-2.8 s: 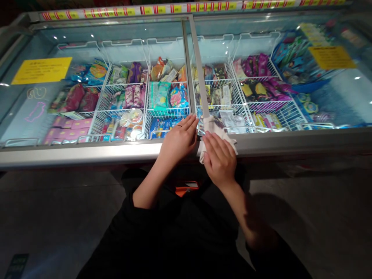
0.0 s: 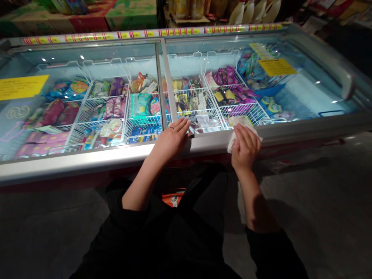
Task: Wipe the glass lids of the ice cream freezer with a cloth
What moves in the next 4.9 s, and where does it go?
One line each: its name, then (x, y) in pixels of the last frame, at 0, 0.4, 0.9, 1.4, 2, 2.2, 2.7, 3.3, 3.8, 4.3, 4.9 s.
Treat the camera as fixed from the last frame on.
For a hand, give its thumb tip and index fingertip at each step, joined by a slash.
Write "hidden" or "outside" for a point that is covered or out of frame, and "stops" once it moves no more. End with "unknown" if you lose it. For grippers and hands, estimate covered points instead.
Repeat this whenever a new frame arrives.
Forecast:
white cloth: (242, 132) (225, 134) (203, 126) (194, 123) (199, 126) (190, 122) (192, 120) (184, 112) (189, 106) (187, 104) (190, 97)
left hand: (187, 134)/(192, 123) (188, 134)/(192, 123) (178, 131)/(181, 115) (175, 131)/(178, 114) (175, 129)/(176, 112) (175, 129)/(177, 111) (176, 127)/(175, 109) (175, 130)/(177, 110) (176, 130)/(179, 109) (175, 125)/(180, 108) (172, 100)/(175, 89)
right hand: (235, 140)/(232, 126) (216, 149)/(212, 135) (200, 137)/(192, 127) (198, 132)/(187, 131) (197, 129)/(192, 129) (188, 121)/(184, 121) (189, 119)/(185, 116) (184, 111)/(179, 111) (189, 108)/(183, 109) (190, 110)/(179, 109) (188, 107)/(181, 100)

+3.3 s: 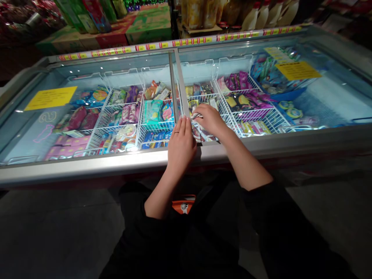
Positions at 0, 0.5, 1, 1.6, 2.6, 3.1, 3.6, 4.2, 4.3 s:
white cloth: (198, 118) (202, 112) (201, 110) (203, 103) (196, 103) (195, 99) (195, 93) (196, 93) (193, 89)
left hand: (189, 136)/(191, 117) (190, 136)/(193, 116) (189, 131)/(194, 114) (186, 106)/(188, 96) stops
right hand: (198, 117)/(192, 117) (202, 114)/(196, 115) (203, 116)/(192, 115) (201, 113)/(194, 106) (197, 109)/(187, 104) (194, 101)/(185, 97) (194, 96)/(186, 94) (197, 95)/(187, 92) (196, 94)/(187, 90)

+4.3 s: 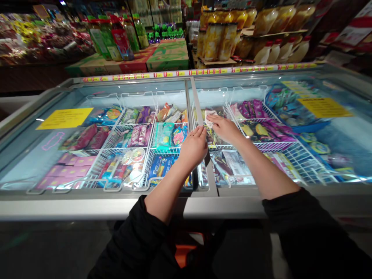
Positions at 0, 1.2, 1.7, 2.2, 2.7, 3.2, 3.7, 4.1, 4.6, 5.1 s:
left hand: (202, 141)/(207, 129) (203, 139)/(207, 129) (203, 131)/(207, 129) (199, 123)/(200, 116) stops
right hand: (214, 124)/(204, 118) (209, 120)/(199, 113) (208, 119)/(200, 112) (206, 117)/(204, 109) (205, 123)/(202, 114) (207, 127)/(202, 117) (206, 124)/(201, 116) (206, 117)/(202, 110) (206, 118)/(200, 112) (204, 116)/(200, 109)

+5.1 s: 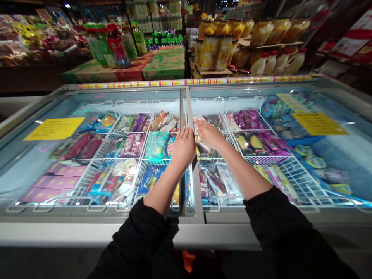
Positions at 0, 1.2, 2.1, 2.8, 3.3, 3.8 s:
white cloth: (200, 126) (202, 121) (203, 118) (202, 118) (200, 115) (200, 114)
right hand: (197, 129)/(194, 121) (200, 125)/(197, 117) (201, 121)/(198, 114) (200, 122)/(198, 114) (197, 119)/(196, 112) (198, 114)/(197, 107)

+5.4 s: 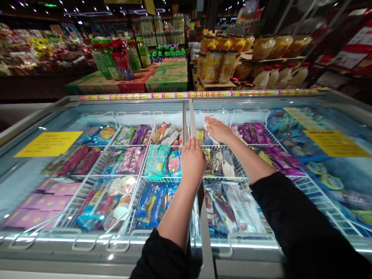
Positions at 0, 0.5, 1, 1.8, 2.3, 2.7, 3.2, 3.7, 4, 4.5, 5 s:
white cloth: (210, 126) (204, 125) (202, 125) (204, 120) (204, 125) (204, 120) (205, 116) (204, 117) (201, 122) (200, 116) (199, 113)
left hand: (199, 152)/(196, 138) (199, 153)/(197, 139) (199, 151)/(198, 138) (199, 152)/(197, 138) (199, 151)/(197, 138) (197, 135)/(196, 127) stops
right hand: (206, 126)/(204, 119) (201, 126)/(198, 119) (199, 126)/(196, 119) (201, 122)/(199, 115) (201, 127)/(198, 119) (201, 120)/(201, 114) (201, 118)/(200, 112) (200, 118)/(199, 112) (199, 122)/(195, 116) (196, 117)/(194, 112) (195, 114)/(194, 109)

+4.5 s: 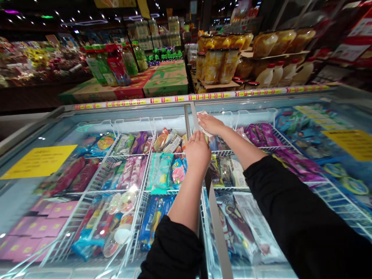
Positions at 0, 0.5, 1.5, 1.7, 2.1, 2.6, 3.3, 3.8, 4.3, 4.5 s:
white cloth: (203, 120) (202, 116) (200, 112) (201, 112) (199, 109) (202, 110) (203, 113) (206, 113) (210, 115) (204, 110)
left hand: (203, 142)/(202, 132) (203, 143)/(203, 132) (201, 144)/(202, 132) (201, 144)/(202, 132) (201, 144)/(202, 132) (201, 144)/(202, 132) (201, 144)/(203, 132) (200, 143)/(202, 133) (199, 128)/(197, 119) (199, 129)/(197, 120)
right hand: (200, 121)/(196, 115) (198, 118)/(196, 112) (198, 112)/(197, 107) (197, 114)/(195, 109) (196, 111)/(194, 106) (200, 112)/(198, 108) (201, 116)/(198, 111) (204, 115)/(201, 110) (207, 116)/(205, 111) (202, 111)/(199, 106)

